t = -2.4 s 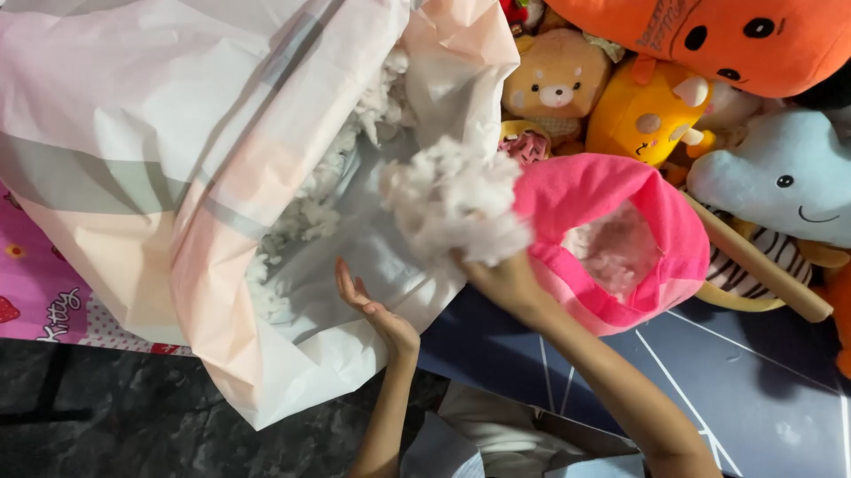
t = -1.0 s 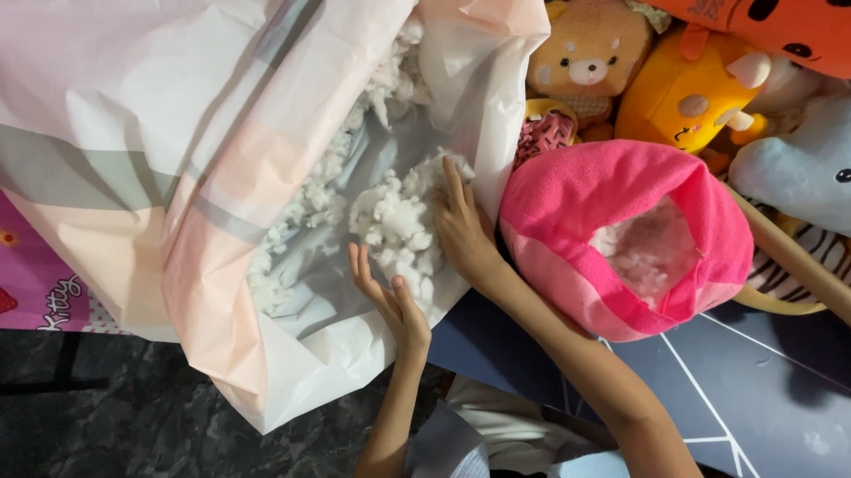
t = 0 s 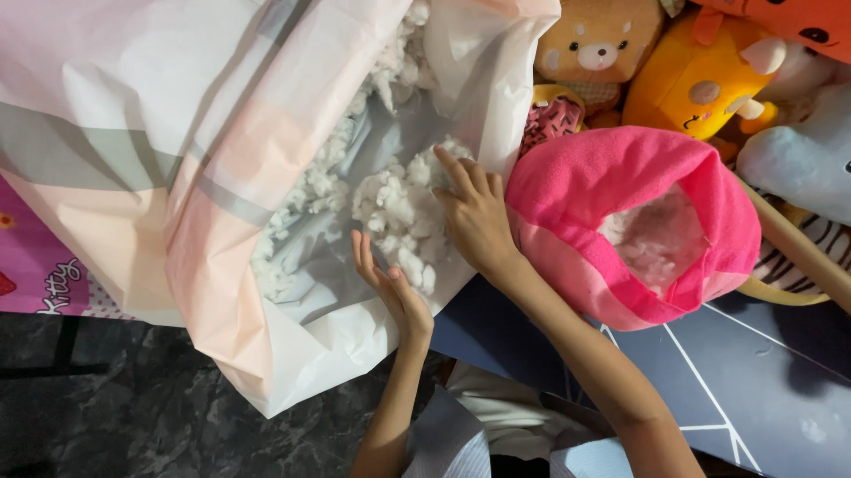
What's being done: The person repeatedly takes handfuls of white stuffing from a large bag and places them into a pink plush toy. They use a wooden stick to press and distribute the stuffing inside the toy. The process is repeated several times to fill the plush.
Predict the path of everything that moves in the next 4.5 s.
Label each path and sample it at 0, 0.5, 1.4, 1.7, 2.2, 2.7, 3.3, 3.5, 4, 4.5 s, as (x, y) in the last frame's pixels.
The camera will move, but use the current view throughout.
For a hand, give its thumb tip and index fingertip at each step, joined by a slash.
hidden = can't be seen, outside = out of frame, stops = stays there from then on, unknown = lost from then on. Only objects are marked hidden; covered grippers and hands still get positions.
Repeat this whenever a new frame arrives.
large clump of white stuffing: (407, 215) (408, 209) (408, 209) (408, 209) (400, 217) (387, 230) (379, 229) (387, 222) (382, 223) (594, 97)
left hand: (392, 268)/(366, 233) (388, 269)/(364, 231) (389, 269)/(367, 232) (389, 269)/(367, 232) (377, 272)/(359, 233) (373, 274)/(358, 235) (364, 284)/(346, 242) (345, 306)/(320, 261) (337, 301)/(319, 258) (348, 295)/(330, 252)
right hand: (457, 197)/(436, 193) (504, 154)/(509, 91) (501, 59)/(475, 32) (506, 55)/(487, 33) (448, 208)/(434, 168) (432, 246)/(422, 203) (405, 234)/(404, 182) (382, 276)/(350, 216) (395, 239)/(374, 225) (507, 155)/(526, 108)

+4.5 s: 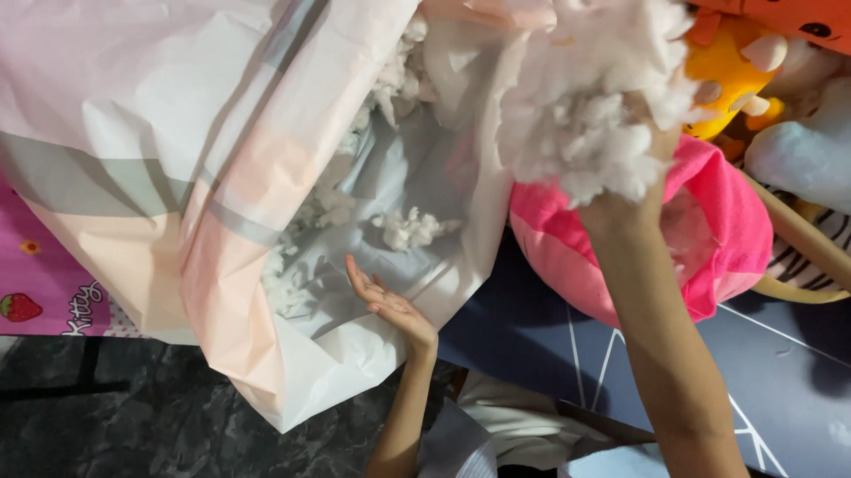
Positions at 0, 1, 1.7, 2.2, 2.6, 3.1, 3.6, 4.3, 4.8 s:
pink plush toy shell: (658, 236) (623, 228) (636, 219) (636, 219) (630, 217) (645, 222) (627, 216) (633, 217) (636, 214)
large clump of white stuffing: (598, 104) (718, 188) (634, 191) (648, 202) (602, 208) (669, 211) stops
left hand: (366, 305)/(346, 263) (632, 224)/(601, 187) (614, 198)/(617, 155) (613, 205)/(613, 167) (588, 190)/(607, 180) (597, 187)/(598, 172) (599, 191)/(599, 198) (662, 239)/(656, 204) (632, 218)/(646, 197)
right hand: (516, 163)/(533, 117) (701, 208)/(704, 191) (629, 194)/(629, 171) (623, 244)/(642, 192) (622, 215)/(613, 178) (664, 261)/(664, 215) (630, 212)/(631, 217) (682, 234)/(718, 212) (734, 223)/(750, 215)

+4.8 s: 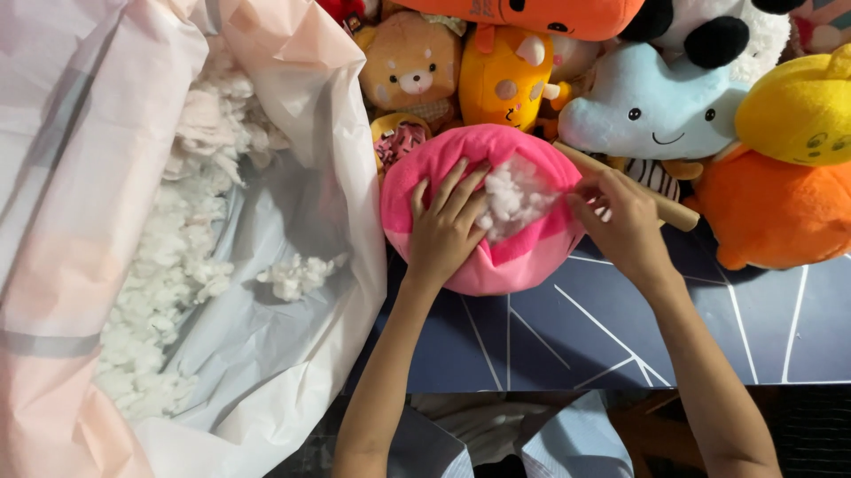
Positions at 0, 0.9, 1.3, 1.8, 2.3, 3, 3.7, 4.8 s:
wooden stick: (632, 190) (702, 191) (537, 186) (526, 188) (517, 154) (528, 183) (568, 161) (634, 194)
left hand: (487, 212)/(491, 191) (464, 219)/(450, 199) (446, 217)/(449, 194) (442, 202)/(433, 179) (454, 210)/(438, 182) (450, 203)/(430, 167) (448, 203)/(424, 167) (441, 200)/(405, 159)
right hand: (567, 196)/(576, 187) outside/(793, 187) (609, 152)/(574, 184) (583, 147)/(552, 179) (573, 114)/(547, 144) (612, 139)/(581, 174) (703, 110)/(647, 147) (781, 182)/(715, 190)

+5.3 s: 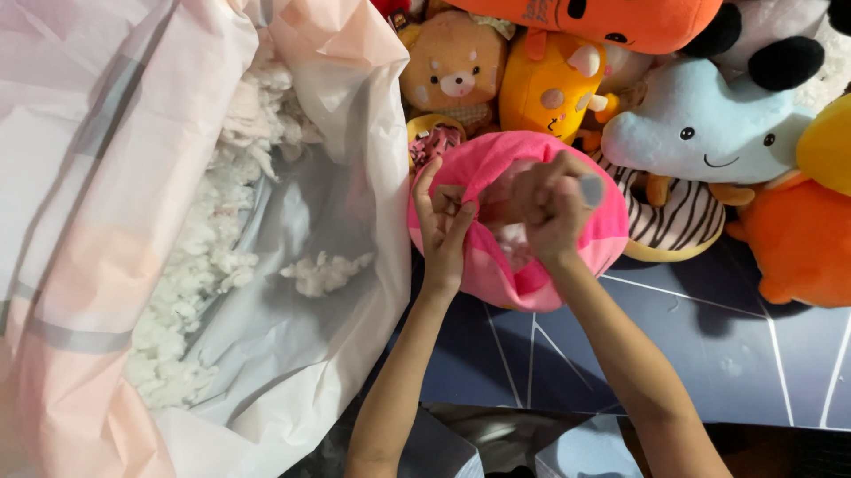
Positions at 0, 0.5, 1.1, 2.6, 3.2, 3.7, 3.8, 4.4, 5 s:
wooden stick: (539, 202) (662, 204) (667, 195) (583, 193) (612, 199) (638, 229) (565, 207) (566, 194) (570, 185)
left hand: (473, 201)/(436, 159) (478, 201)/(436, 155) (479, 202)/(446, 157) (479, 210)/(455, 164) (480, 210)/(448, 163) (479, 210)/(445, 164) (480, 211)/(447, 164) stops
right hand: (564, 173)/(547, 198) (814, 193)/(720, 211) (800, 221)/(721, 215) (591, 176)/(583, 189) (634, 167)/(617, 195) (722, 247)/(658, 250) (568, 181)/(564, 209) (571, 183)/(561, 195) (587, 171)/(567, 186)

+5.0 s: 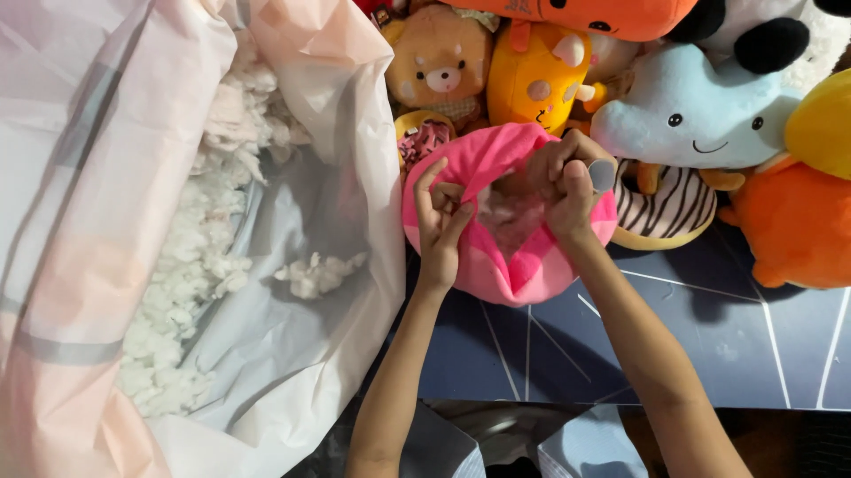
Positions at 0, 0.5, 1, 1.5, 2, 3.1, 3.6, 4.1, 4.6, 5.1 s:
wooden stick: (558, 179) (550, 199) (562, 192) (553, 193) (585, 193) (571, 193) (561, 212) (583, 204) (747, 189) (643, 196)
right hand: (574, 164)/(557, 180) (553, 193)/(546, 203) (567, 176)/(560, 193) (556, 179)/(547, 194) (604, 172)/(589, 194) (588, 176)/(569, 193) (601, 211)/(568, 216) (642, 198)/(599, 208) (842, 149)/(816, 176) (628, 139)/(625, 160)

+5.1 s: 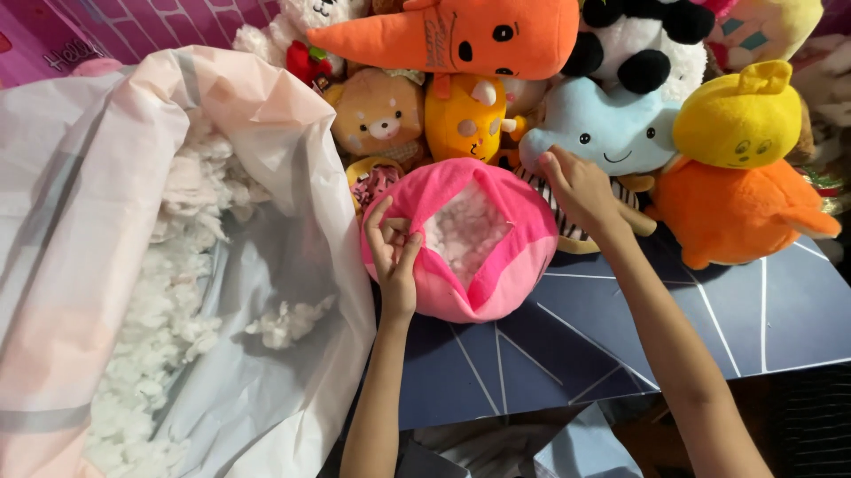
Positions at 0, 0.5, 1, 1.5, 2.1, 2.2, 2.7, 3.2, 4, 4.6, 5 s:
wooden stick: (572, 202) (588, 198) stops
small clump of white stuffing: (287, 323) (287, 323) (287, 323) (287, 323) (281, 336) (281, 336) (286, 328) (285, 328) (339, 226) (459, 226) (445, 228)
left hand: (419, 231)/(387, 197) (424, 235)/(403, 205) (311, 272)/(291, 240) (221, 423)/(186, 386) (229, 409)/(201, 368) (229, 392)/(206, 358) (233, 311)/(268, 300) (148, 362)/(124, 362) (258, 279)/(262, 287) (444, 235)/(425, 205) (419, 228)/(420, 220)
right hand: (546, 154)/(550, 172) (621, 156)/(570, 152) (510, 231)/(488, 227) (293, 346)/(242, 323) (307, 343)/(288, 344) (307, 344)/(289, 347) (311, 346)/(296, 346) (305, 343)/(280, 340) (347, 259)/(328, 239) (481, 248)/(469, 244) (472, 242)/(452, 238)

